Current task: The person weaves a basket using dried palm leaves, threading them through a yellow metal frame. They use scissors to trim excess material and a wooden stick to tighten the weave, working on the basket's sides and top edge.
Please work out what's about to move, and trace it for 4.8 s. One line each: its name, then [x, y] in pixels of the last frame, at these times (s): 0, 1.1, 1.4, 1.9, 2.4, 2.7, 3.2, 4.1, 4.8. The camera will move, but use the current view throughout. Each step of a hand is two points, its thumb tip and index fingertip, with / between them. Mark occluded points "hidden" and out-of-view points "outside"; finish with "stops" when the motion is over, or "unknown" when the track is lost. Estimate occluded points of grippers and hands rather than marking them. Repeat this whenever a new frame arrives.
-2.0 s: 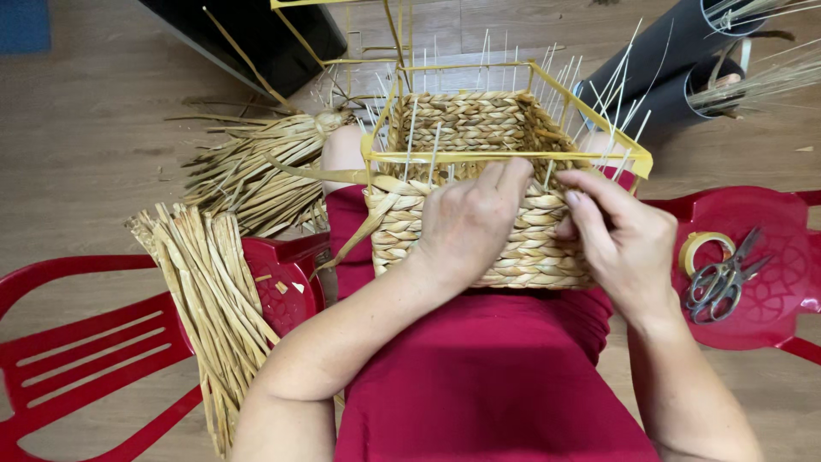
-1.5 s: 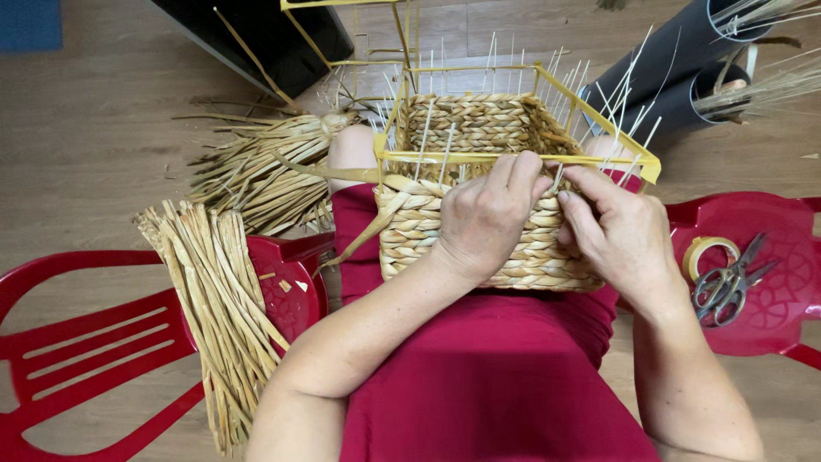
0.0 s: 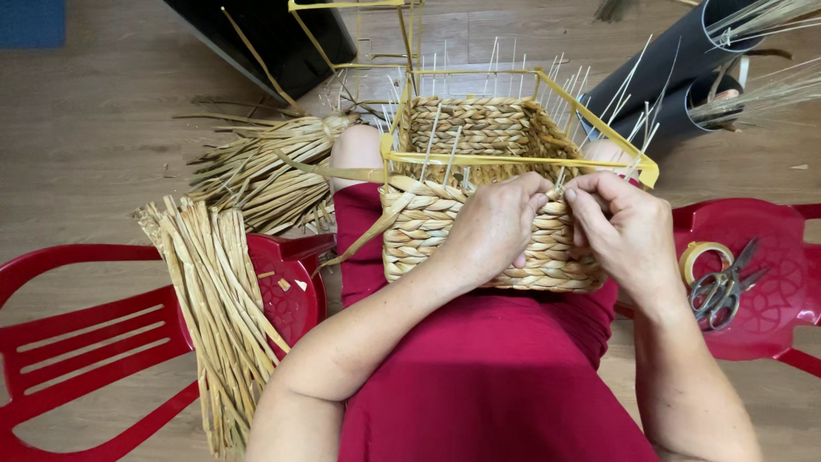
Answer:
woven basket with yellow metal frame: [503, 195] [504, 194] [499, 192] [489, 204] [497, 200] [489, 202] [509, 202] [484, 189] [458, 184]
left hand: [548, 198]/[550, 198] [541, 200]/[552, 192] [464, 214]/[476, 188] [388, 195]/[384, 188] [384, 236]/[352, 222] [380, 233]/[362, 217] [404, 200]/[394, 187] [341, 143]/[343, 130] [346, 188]/[314, 162]
right hand: [570, 195]/[568, 191] [606, 215]/[620, 214] [662, 220]/[663, 220] [428, 208]/[426, 189] [409, 197]/[403, 185] [413, 200]/[405, 185] [399, 199]/[412, 183] [660, 171]/[675, 166] [608, 175]/[612, 154]

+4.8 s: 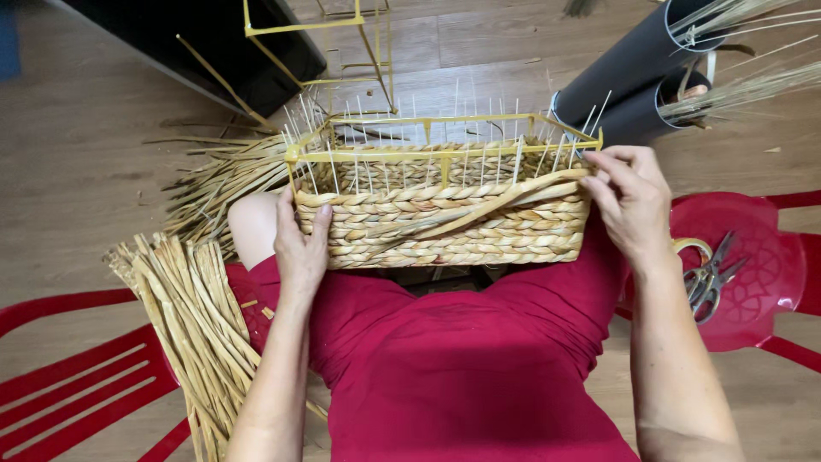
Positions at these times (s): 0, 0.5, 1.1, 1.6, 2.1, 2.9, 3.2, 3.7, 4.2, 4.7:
left hand: [327, 205]/[293, 180] [550, 222]/[554, 209] [586, 177]/[576, 172] [509, 210]/[497, 187] [534, 164]/[529, 152] [534, 185]/[533, 163] [500, 191]/[491, 174] [482, 260]/[489, 239] [515, 211]/[497, 197] [542, 191]/[541, 189]
right hand: [589, 178]/[592, 157] [583, 167]/[584, 159] [587, 163]/[584, 154] [574, 168]/[572, 160] [554, 179]/[557, 159] [555, 172]/[548, 160] [558, 160]/[559, 153] [558, 189]/[546, 165] [536, 168]/[536, 160] [547, 165]/[544, 158]

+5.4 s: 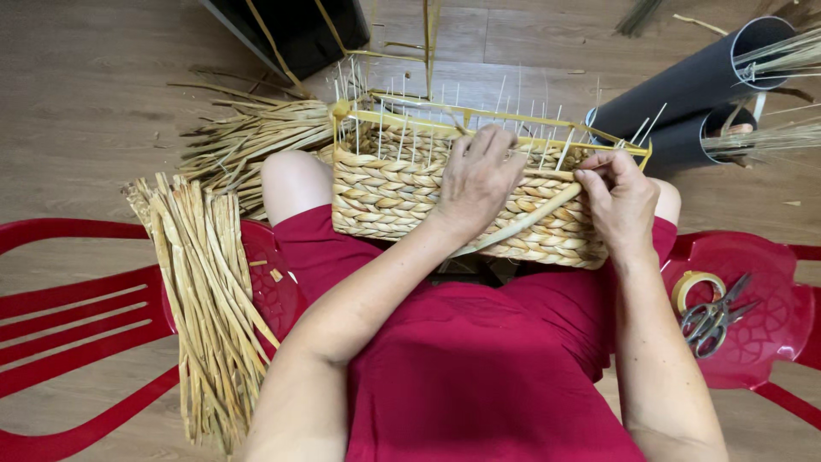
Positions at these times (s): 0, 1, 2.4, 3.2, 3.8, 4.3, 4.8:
woven basket with yellow metal frame: [477, 186] [485, 180] [500, 178] [488, 175] stops
long dried palm leaf strip: hidden [270, 315] [410, 200] [407, 198] [409, 205] [396, 210] [395, 224]
left hand: [524, 167]/[523, 153] [234, 258]/[217, 253] [562, 223]/[572, 195] [581, 180]/[580, 164] [573, 211]/[574, 163] [533, 169]/[534, 162] [549, 156]/[541, 163]
right hand: [582, 167]/[589, 163] [658, 191]/[657, 185] [571, 221]/[584, 199] [599, 191]/[605, 192] [587, 152]/[595, 154] [564, 179]/[571, 156] [566, 166]/[571, 158]

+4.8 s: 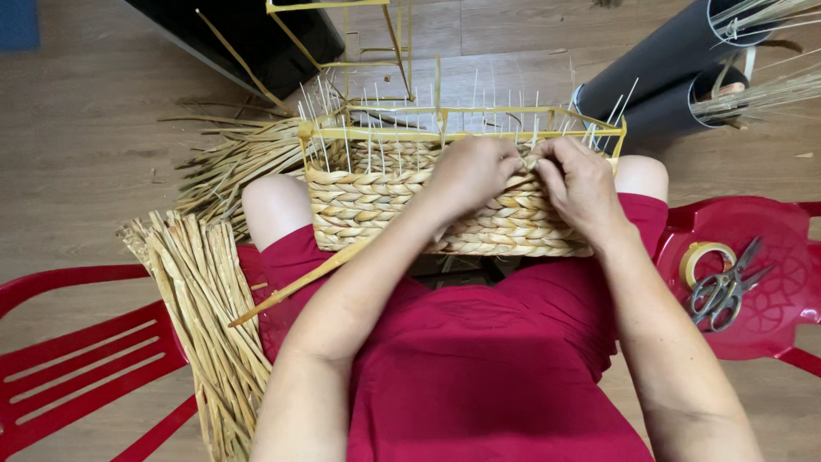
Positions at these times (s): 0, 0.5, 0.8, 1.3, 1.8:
long dried palm leaf strip: [375, 239] [381, 240] [404, 261] [409, 254] [361, 206]
left hand: [519, 153]/[513, 161] [532, 150]/[527, 158] [522, 178]/[517, 163] [506, 197]/[509, 179] [502, 156]/[489, 149]
right hand: [538, 161]/[542, 152] [548, 157]/[548, 149] [538, 162]/[530, 152] [540, 157]/[541, 148] [512, 163]/[514, 149]

